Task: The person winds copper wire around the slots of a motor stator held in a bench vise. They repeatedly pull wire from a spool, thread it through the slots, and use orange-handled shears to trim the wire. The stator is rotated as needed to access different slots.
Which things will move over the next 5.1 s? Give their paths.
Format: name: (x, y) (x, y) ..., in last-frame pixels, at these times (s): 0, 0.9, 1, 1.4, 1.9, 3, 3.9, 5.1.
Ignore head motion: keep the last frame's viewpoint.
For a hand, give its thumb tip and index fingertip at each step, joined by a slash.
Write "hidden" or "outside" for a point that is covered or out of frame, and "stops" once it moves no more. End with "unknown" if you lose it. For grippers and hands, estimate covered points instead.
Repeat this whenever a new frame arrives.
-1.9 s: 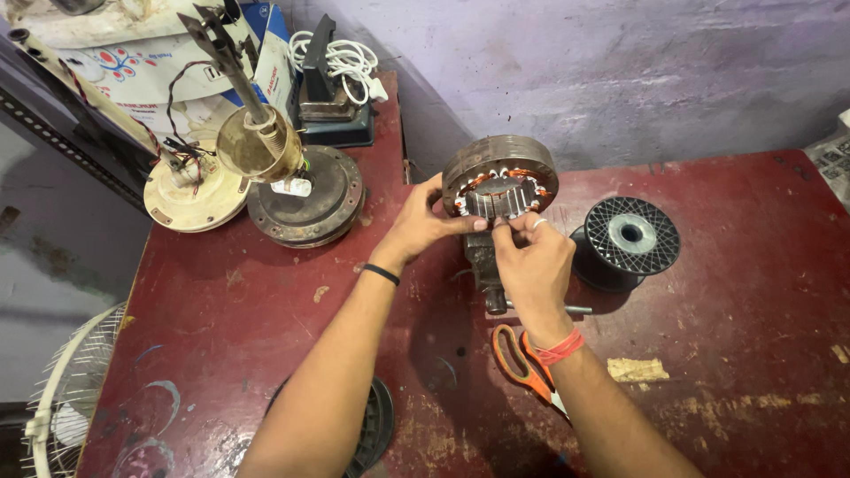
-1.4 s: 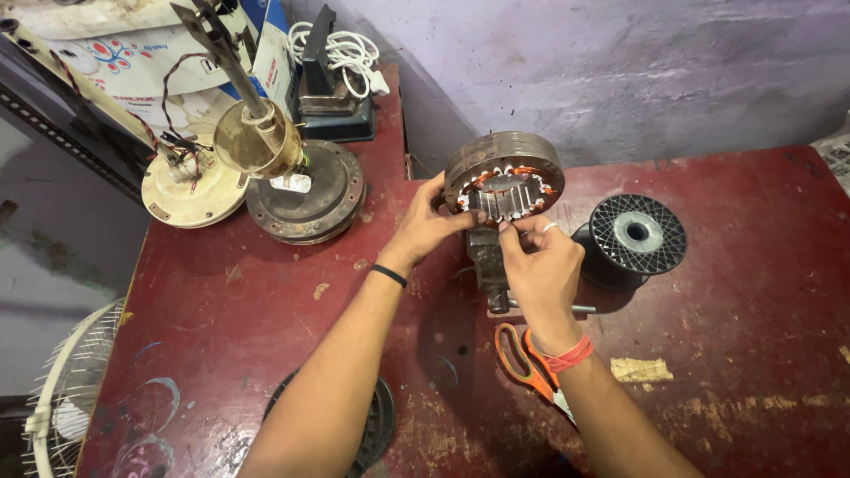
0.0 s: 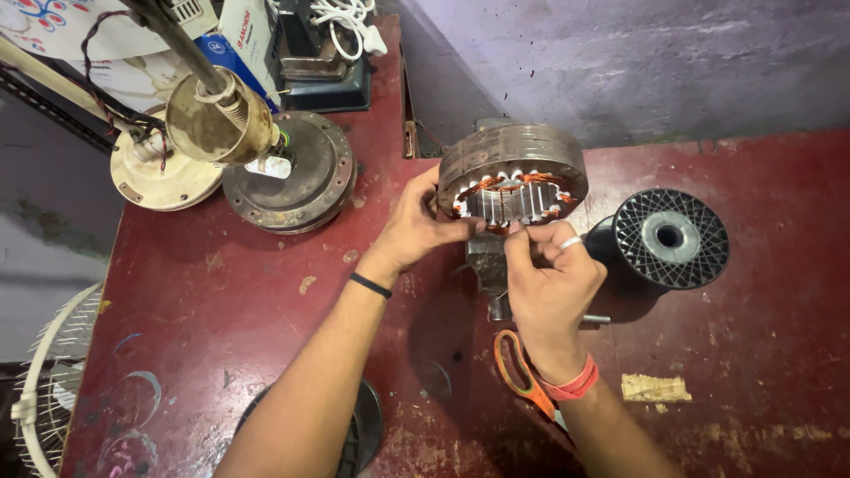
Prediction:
thin copper wire strand: hidden (504, 233) (502, 234) (494, 238) (502, 243) hidden (507, 260) hidden
left hand: (478, 231)/(481, 173) (481, 226)/(483, 169) (481, 226)/(485, 173) (483, 233)/(485, 175) (478, 233)/(482, 170) (481, 239)/(482, 164) (472, 233)/(476, 156) (476, 227)/(475, 158)
right hand: (517, 224)/(520, 240) (506, 239)/(509, 254) (502, 241)/(505, 257) (489, 247)/(495, 266) (498, 260)/(499, 277) (498, 236)/(512, 179) (499, 225)/(510, 177) (509, 241)/(507, 183)

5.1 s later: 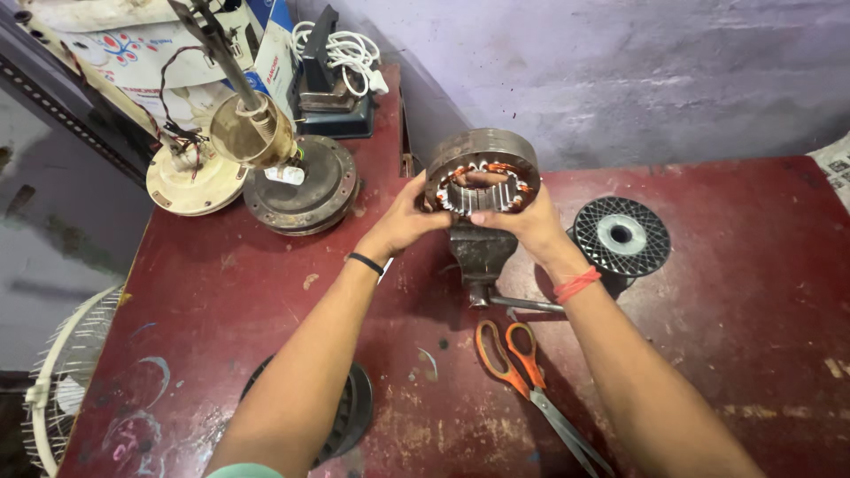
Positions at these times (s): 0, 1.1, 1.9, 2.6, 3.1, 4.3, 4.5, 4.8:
orange-handled shears: (530, 388) (530, 388) (530, 388) (553, 394) (638, 40) (536, 107) stops
left hand: (451, 220)/(450, 167) (450, 217)/(451, 180) (451, 215)/(447, 158) (451, 213)/(419, 224) (463, 212)/(437, 233) (459, 200)/(428, 172) stops
right hand: (474, 221)/(472, 178) (473, 222)/(478, 186) (554, 215)/(563, 199) (592, 431)/(581, 406) (617, 76)/(620, 68) (488, 149)/(483, 146) (495, 152)/(487, 147) (494, 143)/(487, 143)

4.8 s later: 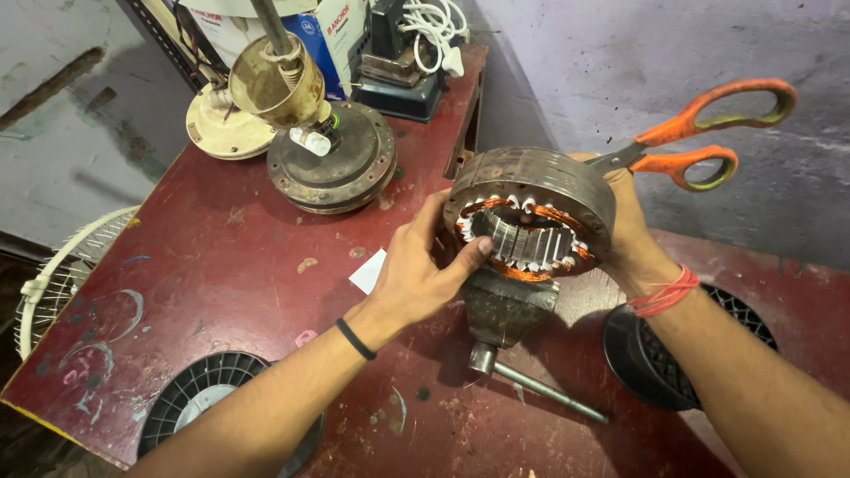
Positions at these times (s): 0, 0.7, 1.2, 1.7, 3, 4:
orange-handled shears: (645, 151) (638, 144) (646, 144) (656, 145) outside outside
left hand: (488, 244)/(462, 195) (492, 259)/(488, 197) (493, 263)/(491, 217) (492, 264)/(489, 216) (484, 283)/(487, 204) (487, 278)/(500, 203)
right hand: (564, 181)/(555, 178) (554, 180)/(545, 178) (561, 171)/(556, 175) (572, 166)/(560, 172) outside (495, 277)/(513, 231)

